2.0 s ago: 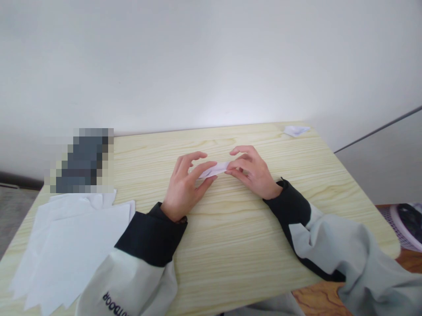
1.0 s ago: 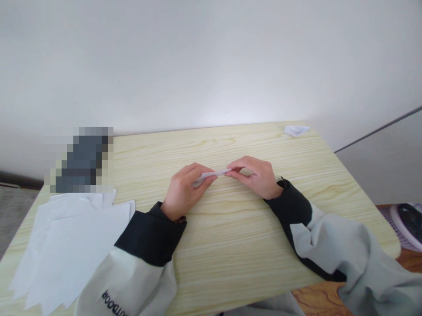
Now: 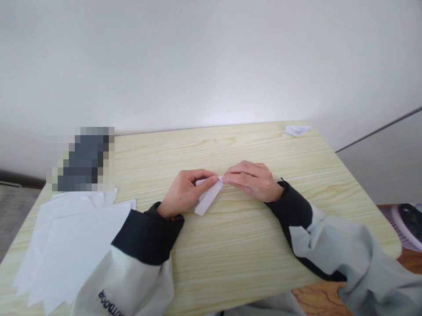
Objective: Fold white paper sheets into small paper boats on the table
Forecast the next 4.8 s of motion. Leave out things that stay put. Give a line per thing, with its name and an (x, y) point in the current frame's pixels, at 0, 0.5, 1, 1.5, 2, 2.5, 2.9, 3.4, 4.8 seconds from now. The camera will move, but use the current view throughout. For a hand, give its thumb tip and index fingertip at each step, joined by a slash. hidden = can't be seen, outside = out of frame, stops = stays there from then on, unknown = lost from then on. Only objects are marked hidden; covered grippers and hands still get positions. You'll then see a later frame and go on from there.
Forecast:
white paper folded into a small boat form: (209, 195) (207, 193) (209, 186) (206, 187) (208, 188) (209, 189) (208, 189) (208, 188) (215, 170)
left hand: (220, 179)/(221, 181) (220, 178)/(220, 183) (223, 184)/(222, 186) (216, 177)/(215, 180) (221, 181)/(219, 185) (222, 183)/(221, 186) (221, 183)/(219, 186) (219, 181)/(218, 184) (217, 176)/(215, 169)
right hand: (229, 184)/(223, 181) (228, 187)/(222, 187) (227, 185)/(228, 188) (233, 181)/(235, 186) (230, 185)/(228, 187) (229, 185)/(230, 191) (228, 185)/(227, 189) (229, 185)/(226, 188) (228, 176)/(228, 178)

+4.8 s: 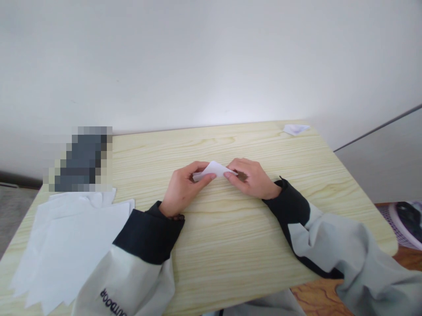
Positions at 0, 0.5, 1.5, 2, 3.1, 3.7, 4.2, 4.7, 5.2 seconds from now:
white paper folded into a small boat form: (214, 169) (221, 169) (224, 168) (225, 173) (224, 174) (226, 172) (224, 169) (222, 169) (217, 163)
left hand: (216, 175)/(214, 169) (212, 172)/(203, 167) (213, 171)/(214, 168) (213, 173)/(214, 173) (211, 173)/(212, 173) (215, 177)/(214, 177) (214, 174)/(210, 167) (213, 174)/(212, 174) (210, 170)/(207, 167)
right hand: (227, 175)/(227, 177) (227, 172)/(228, 172) (229, 172)/(228, 170) (227, 177)/(224, 174) (228, 179)/(224, 176) (226, 177)/(225, 174) (225, 174)/(224, 170) stops

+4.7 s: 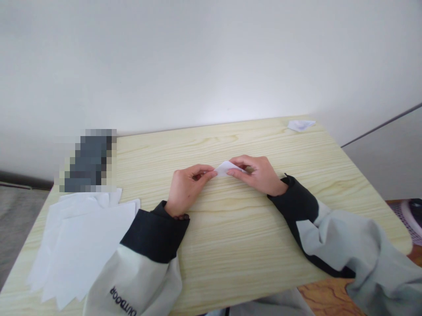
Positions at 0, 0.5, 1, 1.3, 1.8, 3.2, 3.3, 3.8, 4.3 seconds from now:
white paper folded into a small boat form: (226, 168) (220, 161) (221, 160) (224, 162) (225, 160) (222, 165) stops
left hand: (217, 172)/(215, 172) (213, 168)/(210, 166) (212, 167)/(209, 163) (213, 168)/(210, 166) (212, 166)/(211, 167) (216, 170)/(215, 175) (215, 169)/(215, 172) (215, 169)/(213, 171) (216, 172)/(214, 183)
right hand: (228, 175)/(226, 167) (233, 166)/(226, 167) (233, 163)/(226, 165) (233, 165)/(225, 164) (234, 164)/(225, 162) (231, 167)/(225, 169) (232, 165)/(225, 166) (235, 160)/(228, 168) (232, 162)/(227, 168)

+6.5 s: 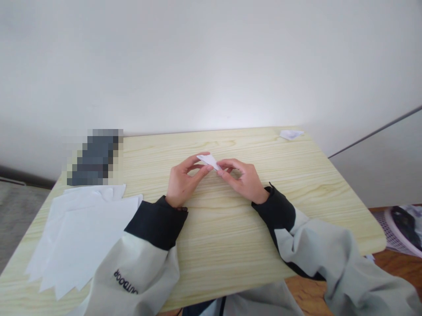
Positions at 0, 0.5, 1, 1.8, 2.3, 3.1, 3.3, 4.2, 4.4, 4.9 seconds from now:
white paper folded into a small boat form: (209, 162) (214, 164) (216, 173) (213, 169) (212, 172) (213, 178) (212, 179) (213, 168) stops
left hand: (213, 167)/(211, 156) (213, 170)/(212, 157) (213, 175)/(218, 158) (209, 172)/(210, 157) (211, 167)/(208, 158) (213, 166)/(213, 164) (214, 165)/(212, 170) (223, 178)/(217, 175) (222, 181)/(218, 172) (222, 179)/(216, 171)
right hand: (219, 173)/(216, 166) (222, 171)/(218, 166) (221, 172)/(222, 170) (223, 170)/(218, 167) (225, 172)/(218, 170) (219, 174)/(220, 179) (218, 175)/(221, 181) (222, 168)/(222, 172) stops

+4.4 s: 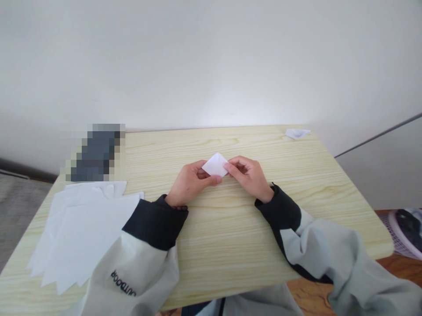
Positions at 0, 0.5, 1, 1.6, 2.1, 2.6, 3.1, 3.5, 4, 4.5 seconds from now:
white paper folded into a small boat form: (216, 166) (216, 165) (218, 169) (217, 168) (223, 176) (223, 174) (224, 171) (221, 174) (219, 170) (220, 170)
left hand: (225, 180)/(220, 171) (225, 178)/(219, 170) (223, 174)/(219, 174) (225, 178)/(220, 173) (225, 173)/(222, 183) (227, 180)/(222, 179) (227, 182)/(218, 162) (222, 187)/(217, 172) (224, 182)/(216, 170) (216, 174)/(216, 172)
right hand: (225, 166)/(225, 170) (225, 166)/(225, 170) (224, 168)/(224, 173) (223, 170)/(223, 174) (225, 167)/(225, 171) (226, 166)/(227, 171) (227, 163)/(227, 164) (224, 166)/(226, 161) (228, 176)/(225, 175) (230, 171)/(224, 173)

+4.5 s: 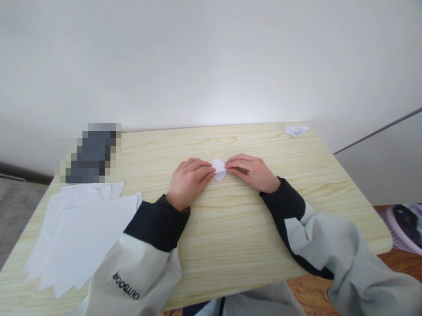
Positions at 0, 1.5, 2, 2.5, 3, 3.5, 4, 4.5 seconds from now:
right hand: (229, 170)/(223, 172) (225, 173)/(224, 172) (224, 168)/(230, 173) (224, 167)/(231, 172) (224, 168)/(231, 171) (219, 171)/(229, 168) (231, 168)/(232, 167) (223, 169)/(225, 164)

